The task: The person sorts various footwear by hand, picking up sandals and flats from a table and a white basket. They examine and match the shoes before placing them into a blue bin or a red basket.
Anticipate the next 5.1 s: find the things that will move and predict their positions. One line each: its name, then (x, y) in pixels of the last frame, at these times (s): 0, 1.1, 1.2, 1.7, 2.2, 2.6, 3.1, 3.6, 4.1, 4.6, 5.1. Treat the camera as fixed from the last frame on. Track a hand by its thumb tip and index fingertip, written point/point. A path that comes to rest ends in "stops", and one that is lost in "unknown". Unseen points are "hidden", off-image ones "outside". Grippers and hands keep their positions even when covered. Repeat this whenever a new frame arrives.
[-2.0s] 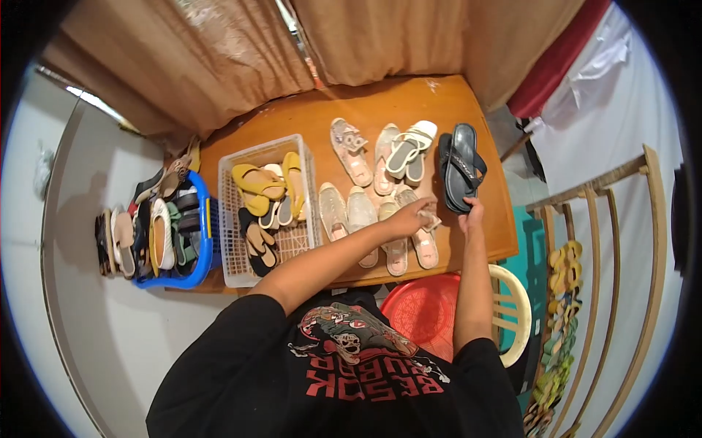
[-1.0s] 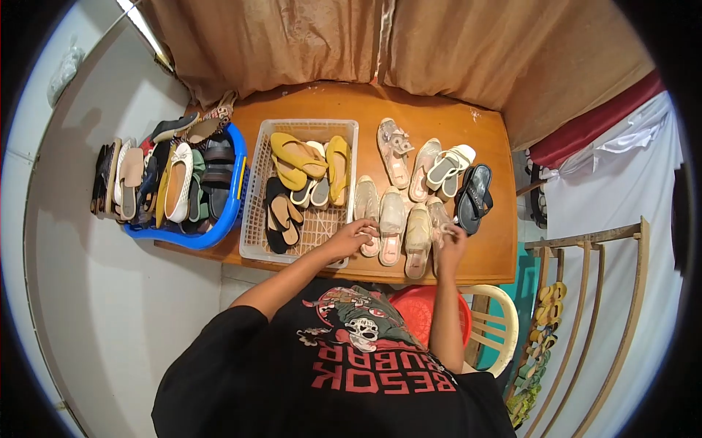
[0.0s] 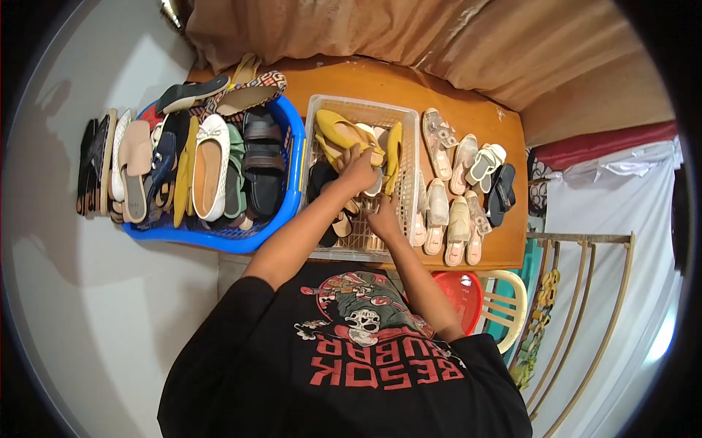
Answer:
yellow slingback flat: (347, 135) (407, 116) (428, 117) (422, 140) stops
yellow slingback flat: (393, 158) (449, 151) (466, 151) (451, 159) stops
pair of black slingback flats: (329, 205) (329, 205) (329, 205) (329, 205) (329, 205) (329, 205) (329, 205) (329, 205) (332, 195) (336, 207) (361, 203)
left hand: (377, 171)/(370, 148) (430, 147)/(425, 138) (450, 149)/(447, 138) (432, 192)/(438, 181) (399, 219)/(404, 205) (351, 215)/(347, 199) (361, 191)/(342, 165) (349, 190)/(343, 179) (339, 224)/(323, 195) (333, 218)/(325, 214) (365, 235)/(355, 208)
right hand: (368, 211)/(379, 194) (426, 210)/(436, 182) (443, 209)/(453, 183) (442, 205)/(444, 189) (428, 208)/(426, 191) (374, 201)/(385, 182) (366, 204)/(368, 180) (347, 186)/(374, 178) (346, 203)/(357, 181) (344, 225)/(343, 217) (377, 233)/(371, 218)

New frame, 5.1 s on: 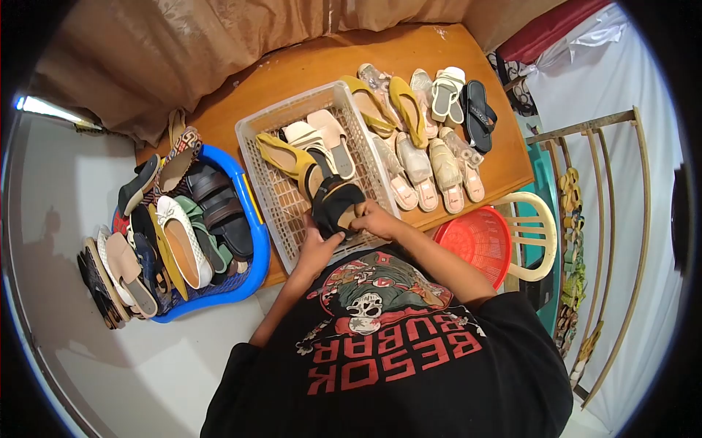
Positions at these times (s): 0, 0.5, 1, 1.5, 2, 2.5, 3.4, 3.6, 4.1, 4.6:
pair of black slingback flats: (330, 199) (428, 154) (425, 158) (433, 165) (444, 171) (473, 224) (467, 264) (470, 255) (458, 250) (462, 252)
left hand: (342, 234)/(323, 210) (416, 179)/(403, 153) (420, 177)/(403, 163) (418, 188)/(408, 168) (427, 200)/(422, 177) (444, 240)/(450, 218) (459, 270)/(464, 252) (460, 263)/(462, 246) (452, 265)/(444, 254) (454, 255)/(448, 244)
right hand: (351, 228)/(339, 215) (440, 179)/(440, 165) (431, 187)/(429, 183) (435, 197)/(439, 185) (442, 207)/(444, 196) (456, 257)/(458, 242) (467, 275)/(458, 272) (468, 270)/(462, 269) (443, 268)/(441, 265) (444, 267)/(442, 264)

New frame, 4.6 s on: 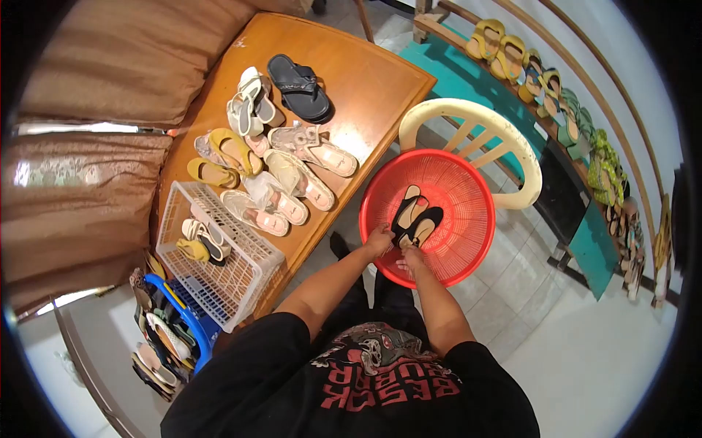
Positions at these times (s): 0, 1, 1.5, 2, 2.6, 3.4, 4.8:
beige mule with bow: (314, 149) (314, 149) (313, 156) (348, 174) (421, 254) (445, 241) (444, 236)
beige woven mule: (299, 178) (299, 178) (291, 178) (312, 180) (403, 240) (429, 231) (428, 229)
left hand: (393, 235)/(388, 224) (321, 201)/(322, 201) (335, 185)/(317, 201) (337, 203)/(337, 198) (398, 256)/(402, 257) (420, 263)/(416, 253) (274, 217)/(273, 223)
right hand: (403, 249)/(402, 246) (350, 180)/(355, 161) (336, 185)/(340, 169) (352, 216)/(359, 200) (412, 268)/(407, 270) (423, 266)/(422, 262) (301, 219)/(303, 199)

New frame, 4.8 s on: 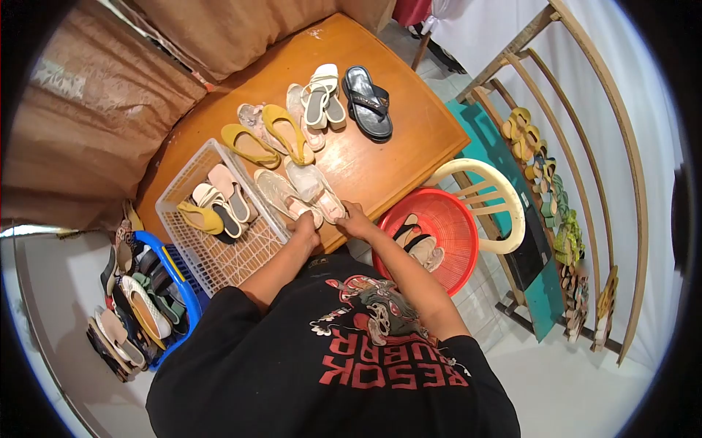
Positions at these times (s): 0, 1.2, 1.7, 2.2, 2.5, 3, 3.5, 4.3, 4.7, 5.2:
pair of black flip-flops: (367, 103) (367, 103) (367, 103) (367, 103) (367, 103) (367, 103) (367, 103) (368, 107) (373, 121) (419, 220)
off-white mesh mule: (314, 189) (420, 247) (422, 255) (412, 247) stops
beige mesh mule: (286, 197) (390, 227) (413, 241) (395, 231) (401, 230) (396, 237) stops
left hand: (311, 210)/(303, 215) (389, 257)/(390, 255) (409, 259)/(406, 252) (391, 243)/(380, 230) (404, 244)/(391, 233) (391, 246)/(391, 238) (364, 166)/(365, 162) (373, 134)/(368, 134) (377, 143)/(375, 145) (399, 244)/(402, 224)
right hand: (338, 219)/(341, 202) (401, 277)/(408, 268) (412, 268)/(411, 266) (393, 265)/(391, 264) (403, 266)/(403, 263) (423, 267)/(419, 261) (398, 181)/(396, 175) (381, 132)/(393, 132) (388, 150)/(396, 147) (394, 262)/(399, 244)

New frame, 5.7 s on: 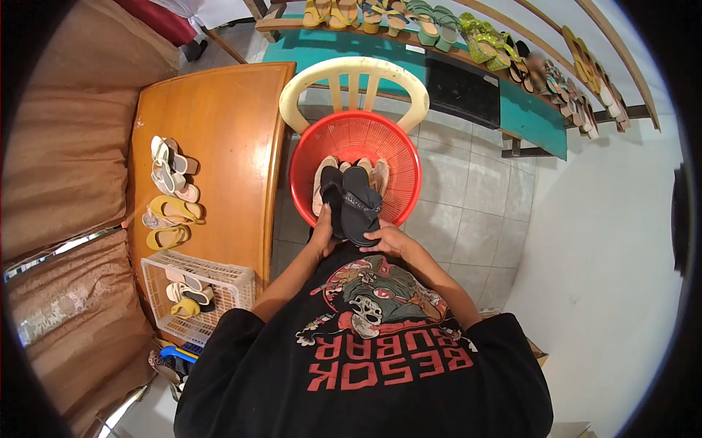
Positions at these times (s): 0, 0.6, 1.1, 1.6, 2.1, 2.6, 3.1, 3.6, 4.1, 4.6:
pair of black flip-flops: (352, 203) (382, 166) (377, 173) (373, 168) stops
stack of white and pink sandals: (170, 164) (170, 164) (170, 164) (170, 164) (170, 164) (168, 162) (178, 152) (250, 147) (342, 196) (336, 158)
left hand: (328, 205)/(340, 202) (366, 183)/(362, 175) (367, 198)/(359, 191) (289, 220)/(285, 209) (223, 212)/(222, 203) (160, 181)/(156, 182) (174, 175)/(159, 177) (222, 169)/(227, 164) (321, 204)/(324, 208) (326, 172)/(327, 166)
right hand: (364, 234)/(360, 219) (401, 189)/(401, 179) (394, 205)/(398, 194) (366, 225)/(362, 222) (277, 196)/(270, 189) (193, 168)/(198, 158) (186, 168)/(187, 160) (251, 181)/(251, 165) (342, 219)/(343, 215) (346, 178)/(345, 175)

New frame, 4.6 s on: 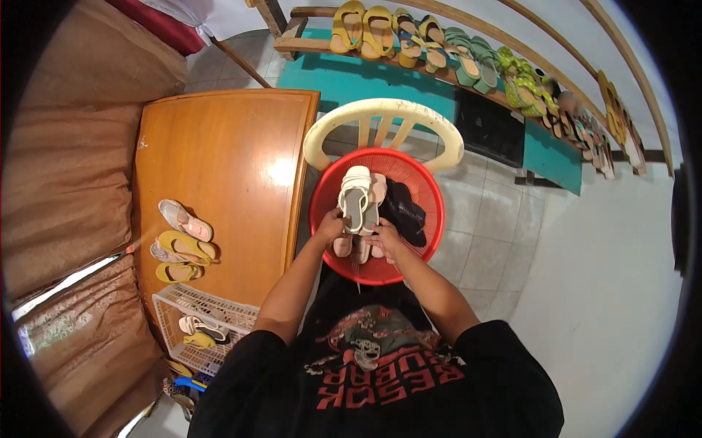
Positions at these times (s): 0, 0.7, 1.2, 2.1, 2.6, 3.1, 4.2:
yellow slingback flat: (179, 272) (179, 272) (179, 272) (179, 272) (179, 271) (190, 275) (353, 244)
yellow slingback flat: (188, 247) (188, 247) (188, 247) (188, 247) (191, 247) (206, 247) (381, 241)
left hand: (351, 218)/(350, 210) (346, 221)/(339, 211) (304, 273)/(300, 261) (189, 280)/(203, 276) (197, 267)/(203, 266) (210, 275)/(214, 276) (350, 265)/(345, 253)
right hand: (370, 223)/(369, 219) (372, 231)/(369, 224) (365, 251)/(360, 242) (220, 253)/(226, 247) (210, 261)/(217, 246) (229, 251)/(227, 242) (371, 277)/(374, 258)

